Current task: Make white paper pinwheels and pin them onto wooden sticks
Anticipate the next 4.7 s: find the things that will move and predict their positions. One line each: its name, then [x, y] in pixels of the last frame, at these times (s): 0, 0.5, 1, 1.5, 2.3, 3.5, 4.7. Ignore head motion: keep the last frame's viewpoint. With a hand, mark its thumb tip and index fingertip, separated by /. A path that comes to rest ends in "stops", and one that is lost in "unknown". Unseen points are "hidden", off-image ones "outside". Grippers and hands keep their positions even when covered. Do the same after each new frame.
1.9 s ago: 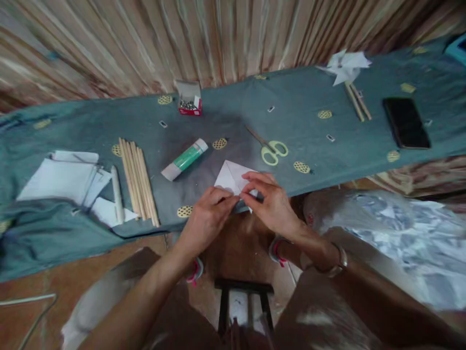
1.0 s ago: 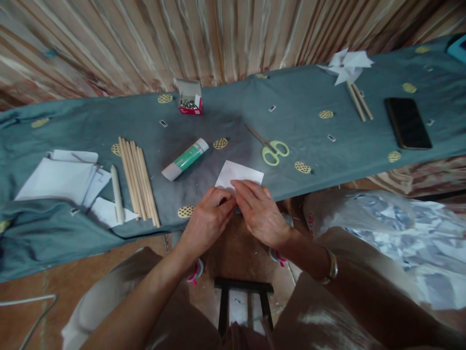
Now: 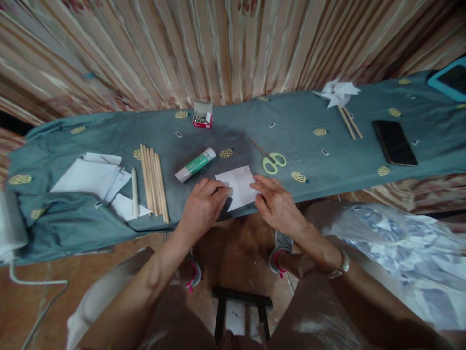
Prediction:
left hand: [227, 196]/[232, 191] [237, 206]/[238, 205] [232, 210]/[234, 208] [237, 211]/[242, 206] [238, 209]/[242, 205] [238, 206]/[244, 205] [237, 205]/[244, 205]
right hand: [260, 196]/[248, 187] [255, 207]/[245, 192] [249, 205]/[247, 208] [241, 195]/[241, 197] [247, 197]/[244, 201] [246, 200]/[240, 202] [251, 204]/[235, 198]

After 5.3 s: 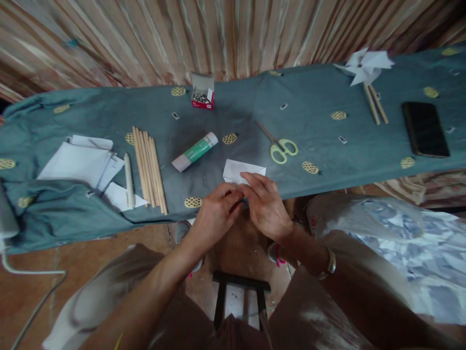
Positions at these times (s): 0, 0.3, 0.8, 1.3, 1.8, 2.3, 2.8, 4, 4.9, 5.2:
left hand: [240, 202]/[248, 196] [238, 200]/[247, 198] [223, 192]/[231, 190] [242, 203]/[241, 195] [237, 199]/[240, 195] [232, 201]/[234, 200] [238, 208]/[246, 199] [237, 204]/[243, 200] stops
right hand: [247, 196]/[234, 189] [253, 194]/[238, 189] [261, 183]/[251, 171] [256, 186]/[249, 178] [249, 197]/[248, 182] [253, 200]/[247, 198] [248, 192]/[246, 195] [247, 189]/[246, 192] [245, 190]/[240, 188] [253, 194]/[238, 190]

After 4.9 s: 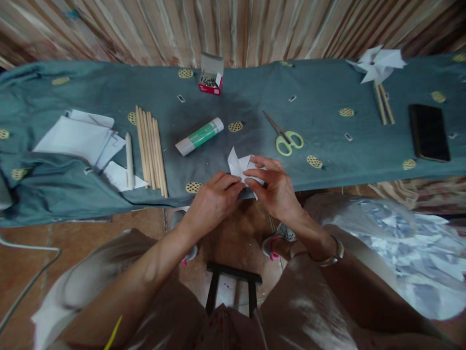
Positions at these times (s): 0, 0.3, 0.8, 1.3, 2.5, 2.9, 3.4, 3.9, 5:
right hand: [248, 178]/[242, 177] [255, 183]/[241, 178] [249, 182]/[240, 180] [266, 173]/[252, 163] [268, 186]/[257, 174] [268, 190]/[257, 184] [260, 184]/[258, 183] [252, 177]/[249, 178] [247, 175]/[246, 175]

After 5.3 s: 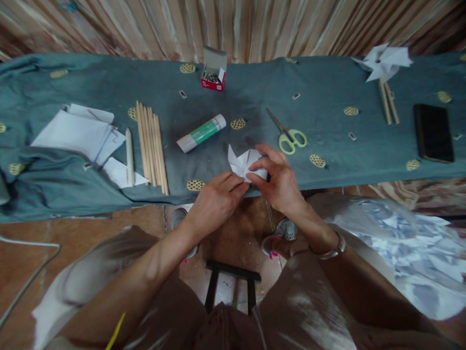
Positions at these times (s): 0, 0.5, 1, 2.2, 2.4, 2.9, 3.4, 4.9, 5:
white paper pinwheel: [245, 165] [244, 166] [244, 165] [248, 164] [247, 163] [245, 163] [241, 168] [236, 156] [237, 155]
left hand: [244, 192]/[248, 187] [244, 192]/[247, 188] [244, 192]/[248, 190] [243, 186]/[248, 180] [241, 185]/[247, 180] [240, 185]/[243, 174] [231, 171]/[214, 140] [240, 163]/[227, 139] [241, 163]/[229, 138]
right hand: [249, 175]/[250, 173] [249, 174]/[245, 172] [251, 178]/[242, 176] [259, 168]/[261, 147] [258, 167]/[262, 145] [257, 168]/[261, 140] [255, 170]/[258, 144] [251, 165]/[258, 144] [248, 164]/[252, 147]

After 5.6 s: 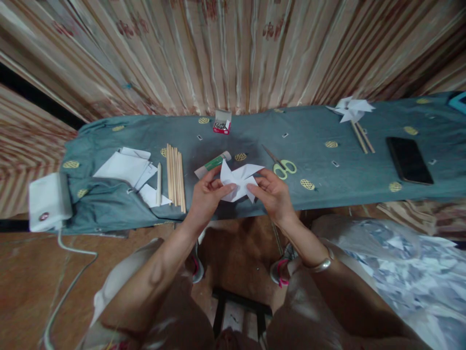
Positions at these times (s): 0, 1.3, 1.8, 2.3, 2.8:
left hand: [238, 185]/[229, 166] [242, 189]/[230, 169] [240, 190]/[235, 190] [242, 192]/[235, 192] [239, 187]/[235, 186]

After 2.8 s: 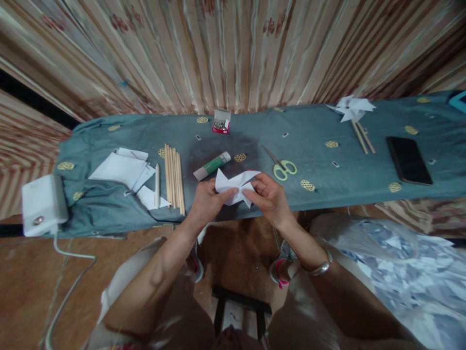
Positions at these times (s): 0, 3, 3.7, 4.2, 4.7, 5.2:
white paper pinwheel: [237, 187] [213, 173] [214, 172] [210, 169] [219, 173] [235, 177]
small metal thumbtack: hidden hidden hidden [240, 136] [254, 180] hidden
left hand: [239, 189]/[235, 188] [214, 174]/[215, 175] [216, 173]/[217, 177] [212, 170]/[213, 171] [220, 172]/[218, 174] [236, 176]/[235, 179]

